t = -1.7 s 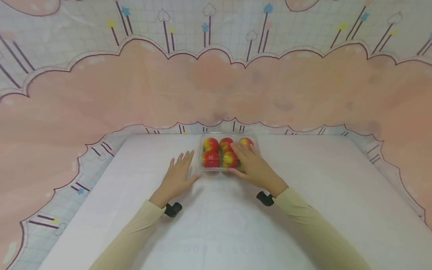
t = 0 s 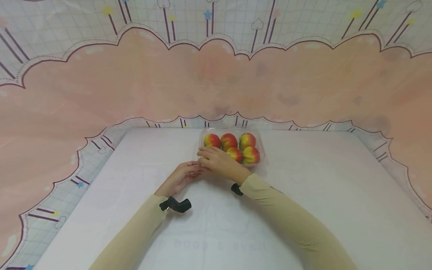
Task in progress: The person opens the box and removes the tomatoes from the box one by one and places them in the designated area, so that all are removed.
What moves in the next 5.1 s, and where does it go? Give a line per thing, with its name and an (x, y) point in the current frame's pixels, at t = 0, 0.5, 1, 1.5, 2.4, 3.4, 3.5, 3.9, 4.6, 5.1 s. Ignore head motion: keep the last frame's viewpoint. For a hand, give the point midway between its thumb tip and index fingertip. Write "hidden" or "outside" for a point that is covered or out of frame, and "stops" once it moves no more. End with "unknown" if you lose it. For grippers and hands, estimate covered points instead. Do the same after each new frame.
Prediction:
left hand: (198, 166) (196, 169) (195, 169) (197, 168) (194, 158) (225, 160) (231, 160) (245, 166) (239, 169) (256, 170)
right hand: (195, 165) (194, 167) (195, 168) (192, 167) (201, 162) (250, 158) (252, 157) (262, 157) (258, 172) (258, 175)

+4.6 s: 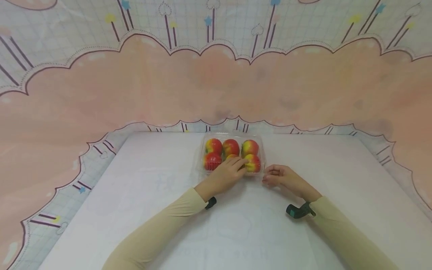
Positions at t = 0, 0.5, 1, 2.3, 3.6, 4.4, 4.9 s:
clear plastic clamshell box: (232, 154) (232, 154) (233, 155) (234, 156) (233, 156) (234, 154) (234, 164)
left hand: (241, 173) (257, 174) (261, 175) (262, 176) (203, 150) (198, 130) (198, 127)
right hand: (259, 176) (260, 179) (260, 180) (261, 181) (260, 179) (260, 155) (262, 165)

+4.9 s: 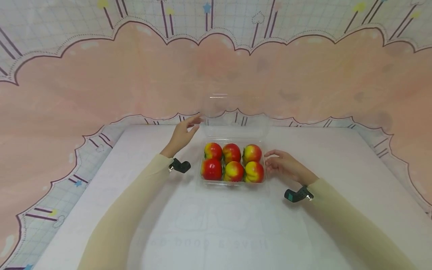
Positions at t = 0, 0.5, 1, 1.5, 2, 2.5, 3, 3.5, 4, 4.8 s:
clear plastic clamshell box: (233, 157) (232, 168) (234, 169) (234, 167) (235, 164) (237, 165) (241, 164) stops
red and yellow tomato: (212, 170) (212, 170) (212, 170) (212, 170) (212, 170) (212, 170) (212, 170) (212, 170) (212, 170) (221, 175)
left hand: (196, 120) (192, 128) (195, 139) (197, 141) (198, 139) (199, 145) (207, 167) (210, 174) (213, 174) (217, 176)
right hand: (261, 158) (262, 166) (264, 168) (264, 166) (264, 163) (267, 164) (270, 163) (269, 159) stops

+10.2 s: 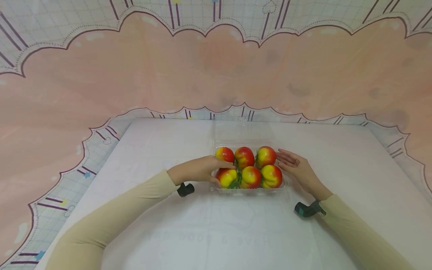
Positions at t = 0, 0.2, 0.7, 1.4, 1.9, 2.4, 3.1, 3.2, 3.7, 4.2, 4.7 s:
red and yellow tomato: (227, 178) (227, 177) (227, 177) (228, 175) (229, 175) (228, 173) (218, 157) (215, 154) (206, 143) (198, 135) (197, 131)
left hand: (224, 179) (224, 178) (224, 177) (222, 174) (222, 174) (221, 172) (211, 156) (208, 153) (197, 142) (189, 135) (190, 130)

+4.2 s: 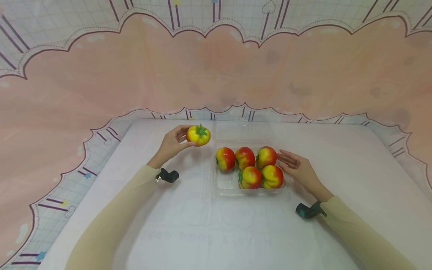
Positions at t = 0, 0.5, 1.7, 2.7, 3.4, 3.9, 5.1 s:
left hand: (190, 135) (190, 130) (188, 131) (184, 131) (182, 131) (182, 132) (175, 132)

